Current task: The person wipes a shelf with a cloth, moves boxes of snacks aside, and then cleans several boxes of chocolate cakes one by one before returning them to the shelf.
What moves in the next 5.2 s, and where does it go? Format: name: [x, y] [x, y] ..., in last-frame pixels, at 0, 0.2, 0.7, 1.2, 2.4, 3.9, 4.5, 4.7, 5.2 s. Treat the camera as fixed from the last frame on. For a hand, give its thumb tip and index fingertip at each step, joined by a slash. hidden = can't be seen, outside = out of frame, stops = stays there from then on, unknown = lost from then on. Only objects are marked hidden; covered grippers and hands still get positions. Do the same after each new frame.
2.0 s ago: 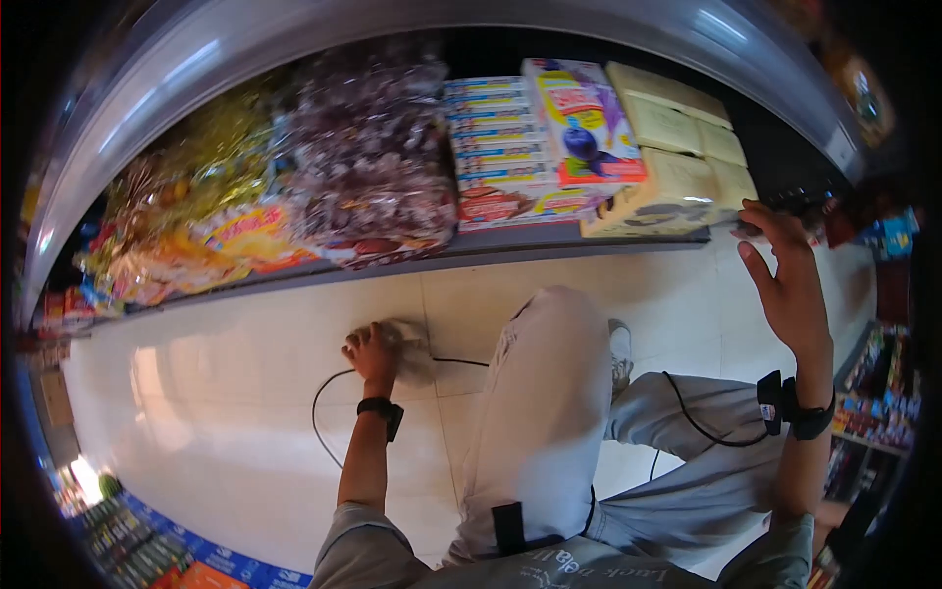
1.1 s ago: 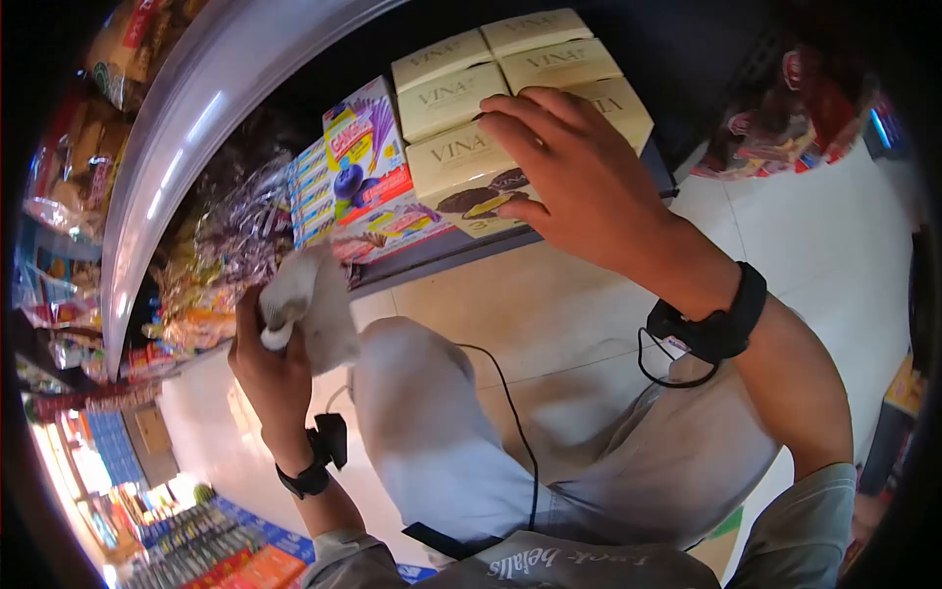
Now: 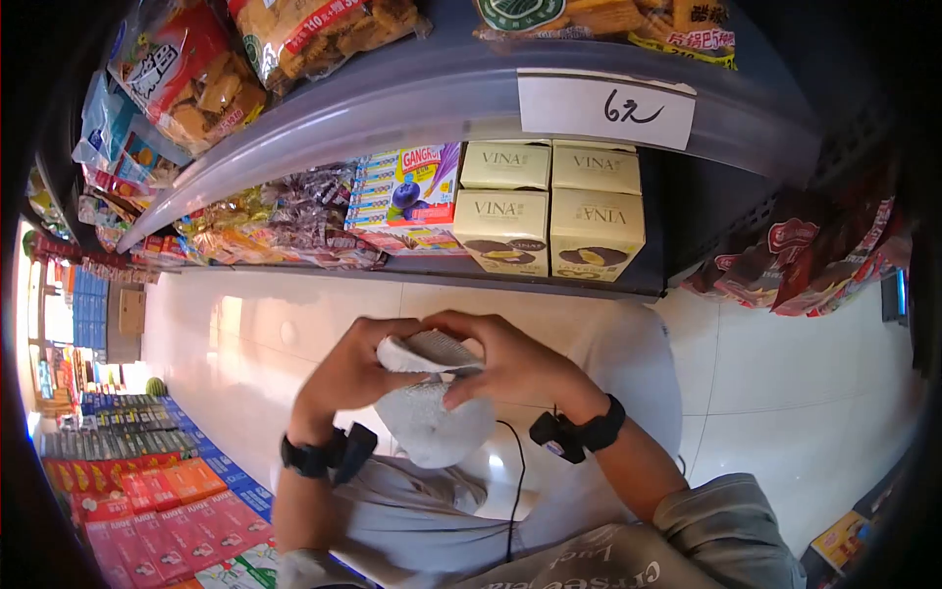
grey cleaning cloth: [434, 401] [443, 365] [472, 399] [443, 436] [447, 412] [459, 411] stops
cream VINAT chocolate cake box: [502, 228] [502, 228] [510, 240] [408, 302] [405, 326] stops
cream VINAT chocolate cake box: [595, 233] [595, 233] [595, 233] [595, 233] [610, 245] [436, 311] stops
cream VINAT chocolate cake box: [506, 163] [506, 163] [506, 163] [506, 163] [506, 163] [528, 196] [492, 311] [411, 314] [349, 310]
left hand: [433, 378]/[428, 341] [434, 335]/[452, 300] [489, 266]/[488, 209] [390, 315]/[393, 278] [578, 273]/[576, 217] [523, 197]/[527, 155] [449, 337]/[451, 268] [367, 339]/[365, 276] [309, 329]/[305, 283]
right hand: [448, 415]/[426, 342] [468, 405]/[446, 360] [491, 423]/[465, 380] [451, 460]/[452, 442] [475, 404]/[470, 398] [487, 407]/[479, 403] stops

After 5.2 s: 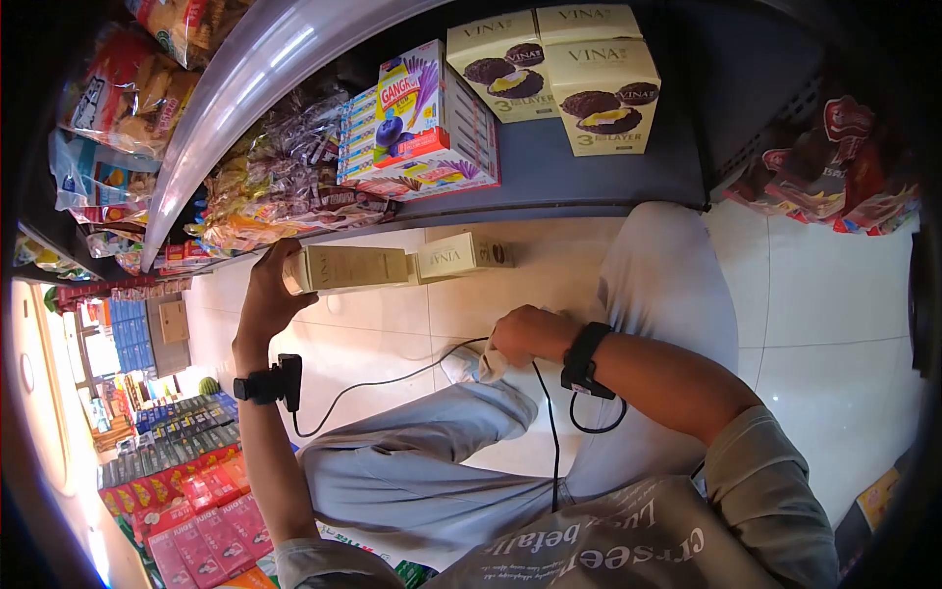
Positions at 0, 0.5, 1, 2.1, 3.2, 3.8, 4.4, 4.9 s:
grey cleaning cloth: [493, 361] [492, 359] [492, 356] [489, 357] [491, 357] hidden hidden [659, 278]
cream VINAT chocolate cake box: [350, 268] [339, 262] [336, 294] [381, 319] stops
cream VINAT chocolate cake box: [605, 96] [605, 96] [605, 96] [605, 96] [497, 192] [479, 198] [359, 305] [521, 227]
left hand: [314, 297]/[299, 249] [300, 285]/[282, 236] [286, 297]/[283, 263] [473, 304]/[453, 280] [387, 215]/[460, 226] [493, 271]/[546, 296] [437, 273]/[494, 266] [468, 242]/[485, 241]
right hand: [519, 351]/[513, 349] [517, 351]/[511, 348] [519, 348]/[505, 348] [514, 348]/[510, 345] [511, 344]/[508, 339] [481, 321]/[472, 310] [551, 343]/[507, 272] [648, 246]/[632, 157]

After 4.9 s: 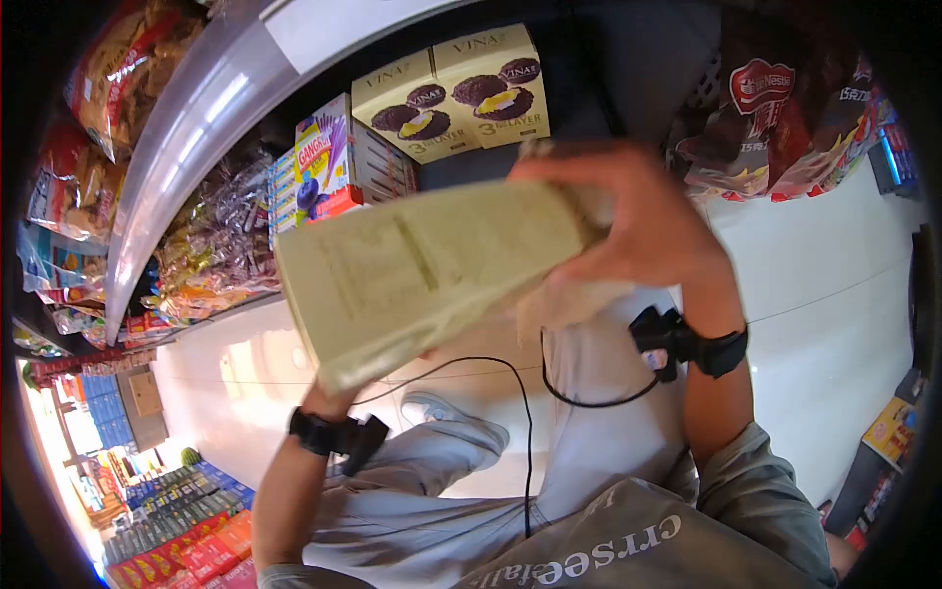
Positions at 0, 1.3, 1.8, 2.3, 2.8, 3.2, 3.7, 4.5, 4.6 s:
grey cleaning cloth: [567, 302] [574, 246] [573, 184] [598, 223] [596, 221] [591, 225] [602, 223] [510, 356] [528, 233]
cream VINAT chocolate cake box: [434, 272] [475, 173] [476, 171] [474, 166] [473, 166] [471, 166] [474, 170] [282, 395] [280, 393]
cream VINAT chocolate cake box: [492, 88] [492, 88] [523, 85] [575, 129] [572, 122] [569, 122] [576, 119] [390, 299] [386, 327]
left hand: [389, 293]/[408, 289] [447, 176]/[454, 145] [451, 183]/[452, 136] [446, 175]/[451, 135] [447, 173]/[451, 133] [455, 176]/[451, 135] [467, 192]/[451, 142] [270, 394]/[288, 367] [266, 393]/[283, 366]
right hand: [552, 272]/[521, 187] [571, 101]/[568, 61] [559, 59]/[535, 28] [612, 111]/[581, 63] [615, 99]/[581, 62] [619, 97]/[579, 59] [624, 99]/[575, 54] [465, 285]/[397, 252] [443, 318]/[402, 299]

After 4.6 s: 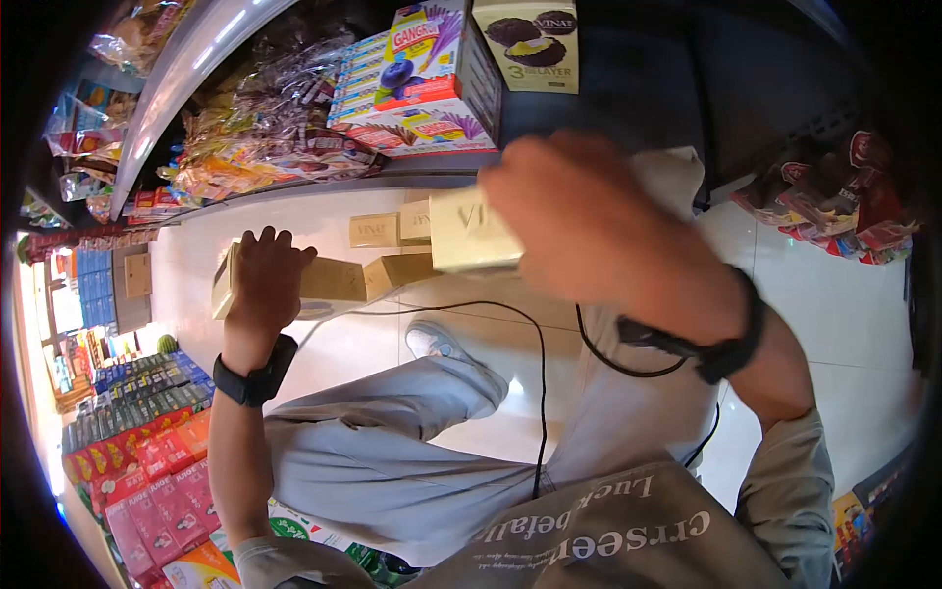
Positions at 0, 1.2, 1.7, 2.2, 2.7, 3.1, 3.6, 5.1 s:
grey cleaning cloth: [665, 180] [541, 186] [595, 122] [538, 231] [205, 117] [358, 170] [304, 263] [309, 244]
cream VINAT chocolate cake box: [294, 286] [343, 255] [322, 251] [322, 251] [322, 251] hidden hidden hidden
cream VINAT chocolate cake box: [478, 228] [453, 251] [453, 251] hidden hidden hidden hidden hidden
cream VINAT chocolate cake box: [531, 44] [531, 44] [529, 31] [312, 215] [456, 335] [394, 268] [321, 209] hidden
left hand: [278, 282]/[305, 256] [326, 276]/[340, 237] [245, 205]/[238, 175] [358, 413]/[352, 269] [399, 297]/[423, 269] [331, 265]/[374, 230] [337, 288]/[300, 219] unknown
right hand: [542, 238]/[505, 203] [510, 92]/[527, 74] [547, 27]/outside [333, 205]/[334, 68] [148, 301]/outside [332, 368]/[274, 281] [336, 327]/[308, 192] [365, 216]/[306, 121]

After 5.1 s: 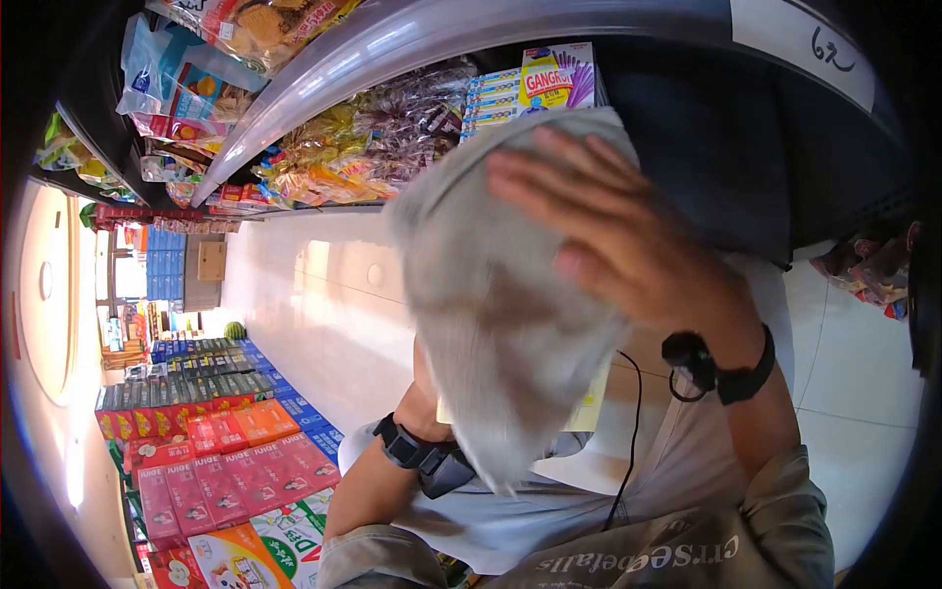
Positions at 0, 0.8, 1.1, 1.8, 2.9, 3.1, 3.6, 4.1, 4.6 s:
grey cleaning cloth: [500, 294] [491, 288] [491, 313] [481, 351] [462, 304] [460, 318] [517, 251] [496, 290] [582, 228]
cream VINAT chocolate cake box: hidden hidden [483, 209] [480, 221] hidden hidden hidden hidden [515, 281]
right hand: [553, 277]/[504, 178] [507, 309]/[480, 192] [468, 434]/[444, 403] [513, 459]/[448, 364] [508, 324]/[506, 188] [475, 401]/[429, 301] [526, 277]/[518, 153] [493, 349]/[474, 213] [519, 326]/[509, 203]

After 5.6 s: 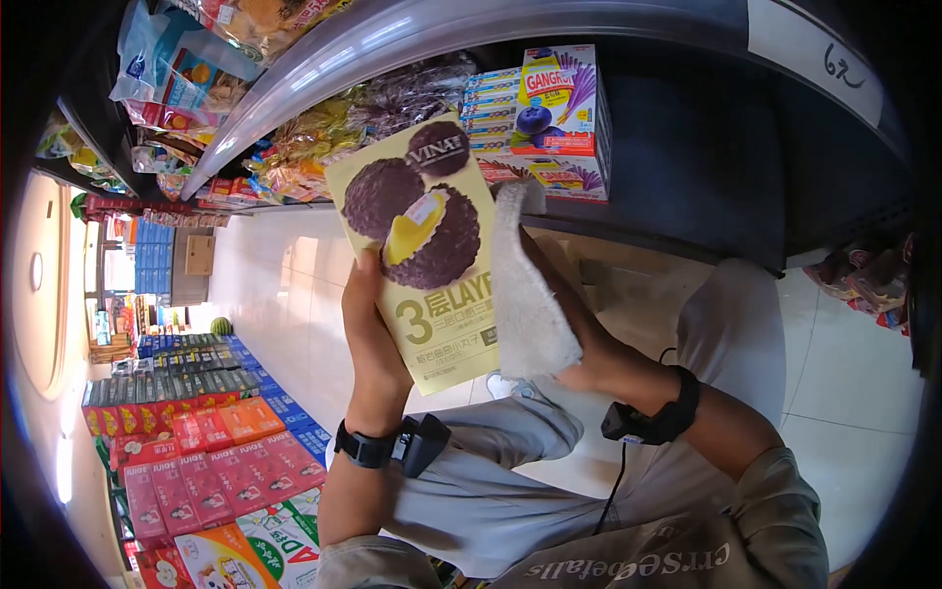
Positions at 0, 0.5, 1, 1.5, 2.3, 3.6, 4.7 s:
grey cleaning cloth: [525, 287] [567, 240] [516, 248] [505, 296] [685, 294] [725, 280] [748, 229]
cream VINAT chocolate cake box: [427, 253] [489, 268] [483, 300] [425, 225] [543, 261] [579, 261] [676, 164]
left hand: [363, 257]/[397, 226] [411, 290]/[473, 255] [457, 298]/[495, 270] [379, 276]/[452, 248] [474, 249]/[526, 228] [528, 323]/[569, 239] [527, 340]/[530, 297]
right hand: [489, 343]/[502, 223] [517, 291]/[570, 158] [502, 302]/[514, 181] [482, 437]/[494, 421] [623, 221]/[600, 183] [659, 229]/[635, 177] [724, 191]/[724, 142]

